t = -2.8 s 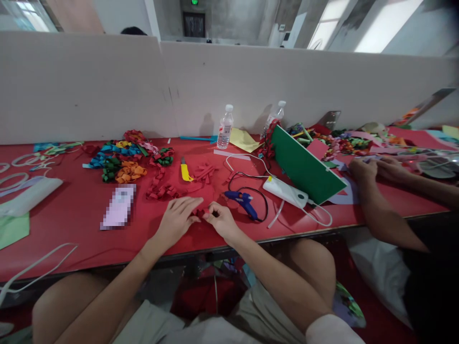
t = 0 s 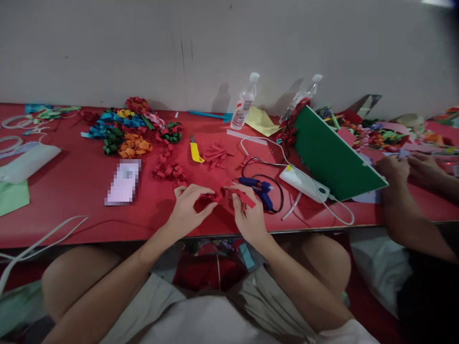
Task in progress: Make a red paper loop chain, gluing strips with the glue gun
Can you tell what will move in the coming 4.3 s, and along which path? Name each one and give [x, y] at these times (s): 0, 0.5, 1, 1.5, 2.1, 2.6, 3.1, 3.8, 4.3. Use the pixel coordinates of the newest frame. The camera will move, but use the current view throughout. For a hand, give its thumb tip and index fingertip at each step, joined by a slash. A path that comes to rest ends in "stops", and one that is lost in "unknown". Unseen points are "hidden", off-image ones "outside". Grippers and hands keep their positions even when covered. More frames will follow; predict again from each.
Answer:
red paper loop chain: [179, 179] [176, 174] [173, 167] [174, 173] [176, 174] [180, 174] [186, 176] stops
red paper strip: [242, 196] [242, 198] [243, 204] [238, 202] [232, 192] [228, 189] [221, 192] [220, 194] [215, 190]
left hand: [215, 202]/[212, 194] [210, 204]/[220, 195] [211, 203]/[214, 192] [211, 201]/[211, 188] [209, 197]/[209, 192] [209, 198]/[211, 194] [208, 198]/[216, 187] [216, 204]/[216, 193] [211, 197]/[212, 183]
right hand: [235, 195]/[230, 189] [225, 198]/[227, 194] [229, 202]/[231, 195] [226, 203]/[223, 200] [232, 192]/[229, 185] [235, 192]/[236, 173] [229, 196]/[225, 178] [226, 191]/[221, 183] [223, 196]/[218, 187]

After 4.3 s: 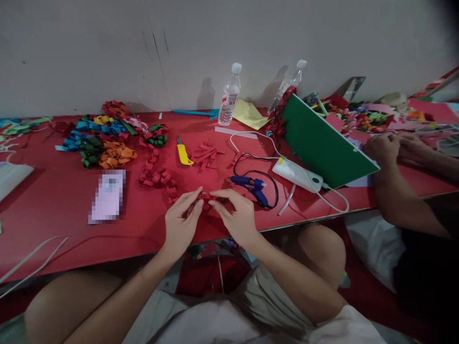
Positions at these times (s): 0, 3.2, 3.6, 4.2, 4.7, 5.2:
blue hot glue gun: [253, 186] [253, 186] [253, 186] [253, 186] [252, 191] [239, 207]
red paper strip: [205, 196] [198, 194] [193, 191] [191, 190] [191, 194] [194, 199]
left hand: [202, 203]/[202, 188] [199, 199]/[197, 189] [194, 195]/[191, 187] [192, 193]/[187, 185] [190, 195]/[185, 187] [194, 201]/[191, 192]

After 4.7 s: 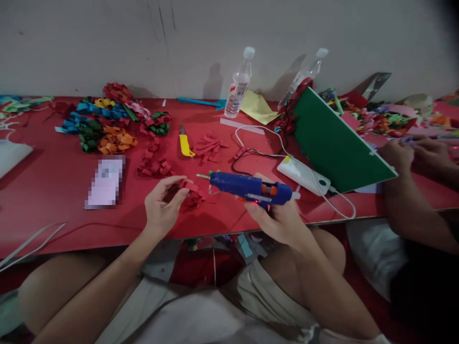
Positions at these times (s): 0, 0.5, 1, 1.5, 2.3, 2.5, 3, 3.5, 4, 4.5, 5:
blue hot glue gun: [255, 189] [239, 203] [239, 204] [240, 205] [240, 204] [240, 204] [261, 188] [254, 183] stops
red paper strip: [190, 186] [192, 193] [193, 193] [194, 193] [194, 193] [195, 192] [192, 186] [190, 185] [195, 191] [200, 191] [198, 189]
left hand: [188, 188]/[183, 179] [192, 194]/[190, 185] [193, 196]/[191, 186] [193, 196]/[191, 187] [194, 197]/[193, 186] [195, 197]/[194, 187] [192, 191]/[189, 181] [188, 190]/[187, 180] [189, 194]/[190, 183] [190, 199]/[198, 186] [199, 198]/[195, 196]
right hand: [244, 200]/[247, 201] [232, 212]/[243, 214] [231, 212]/[241, 214] [232, 213]/[240, 213] [233, 212]/[239, 213] [233, 212]/[239, 213] [253, 195]/[255, 195] [252, 195]/[260, 184] [198, 195]/[200, 191] [201, 194]/[200, 189] [203, 193]/[202, 187]

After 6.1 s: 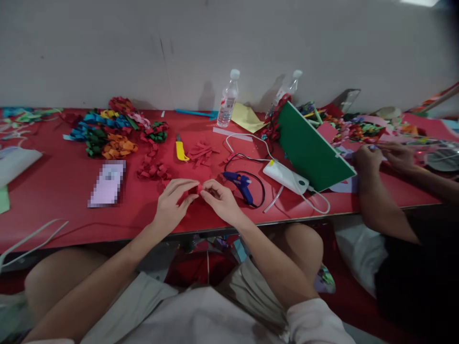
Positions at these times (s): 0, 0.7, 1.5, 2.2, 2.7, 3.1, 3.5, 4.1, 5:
red paper strip: [200, 188] [205, 196] [199, 191] [199, 195] [200, 195] [197, 196] [201, 193] [200, 197] [202, 198]
left hand: [195, 194]/[198, 184] [200, 203]/[205, 194] [189, 197]/[192, 196] [195, 199]/[194, 200] [196, 200]/[196, 198] [195, 203]/[192, 205] [196, 200]/[195, 200] [198, 204]/[195, 190] [197, 206]/[201, 196]
right hand: [200, 192]/[201, 193] [199, 199]/[207, 203] [201, 198]/[203, 197] [201, 202]/[202, 201] [203, 203]/[203, 203] [201, 204]/[203, 205] [203, 202]/[203, 201] [201, 201]/[204, 203] [192, 205]/[204, 208]

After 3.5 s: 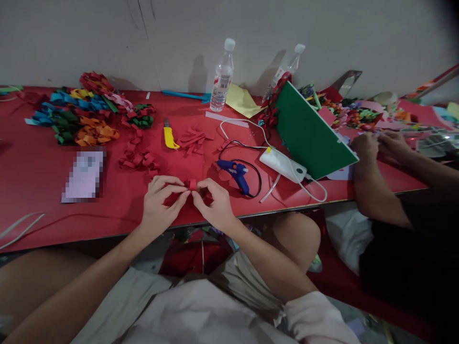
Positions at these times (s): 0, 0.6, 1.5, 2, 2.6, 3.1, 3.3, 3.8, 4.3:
red paper loop chain: [152, 167] [149, 167] [142, 167] [123, 162] [137, 161] [150, 165] [151, 167] [159, 185] [155, 163]
red paper strip: hidden hidden hidden [190, 144] [200, 156] [218, 183] [220, 179] [267, 151] [205, 183]
left hand: [187, 192]/[186, 192] [189, 196]/[185, 181] [188, 198]/[193, 187] [151, 172]/[155, 155] [170, 172]/[165, 159] [205, 192]/[204, 183] [207, 197]/[208, 185] [174, 140]/[177, 141] [190, 173]/[190, 173]
right hand: [195, 194]/[194, 193] [193, 193]/[196, 195] [181, 197]/[196, 200] [199, 146]/[201, 147] [201, 152]/[201, 154] [225, 169]/[222, 166] [224, 169]/[224, 167] [279, 161]/[275, 158] [213, 187]/[205, 180]

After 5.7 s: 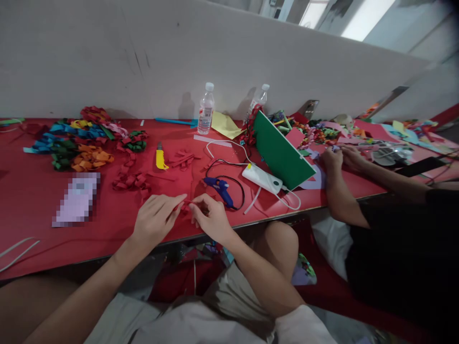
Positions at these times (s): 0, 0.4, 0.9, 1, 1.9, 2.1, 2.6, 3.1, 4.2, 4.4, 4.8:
red paper strip: [188, 204] [183, 202] [213, 191] [212, 194] [202, 192] [193, 195] [170, 192] [169, 196] [179, 192] [174, 192] [170, 188]
left hand: [179, 205]/[186, 197] [175, 207]/[178, 203] [185, 219]/[186, 200] [186, 217]/[189, 201] [182, 203]/[179, 187] [179, 202]/[180, 185] [159, 190]/[162, 189] [164, 194]/[169, 179] [174, 199]/[175, 187] [173, 198]/[171, 186] [168, 194]/[165, 183]
right hand: [190, 205]/[190, 207] [187, 212]/[182, 203] [206, 195]/[205, 195] [205, 196]/[204, 194] [189, 195]/[191, 193] [180, 198]/[185, 195] [184, 194]/[182, 188] [179, 202]/[178, 203] [181, 199]/[184, 196] [186, 198]/[177, 194] [208, 186]/[209, 174]

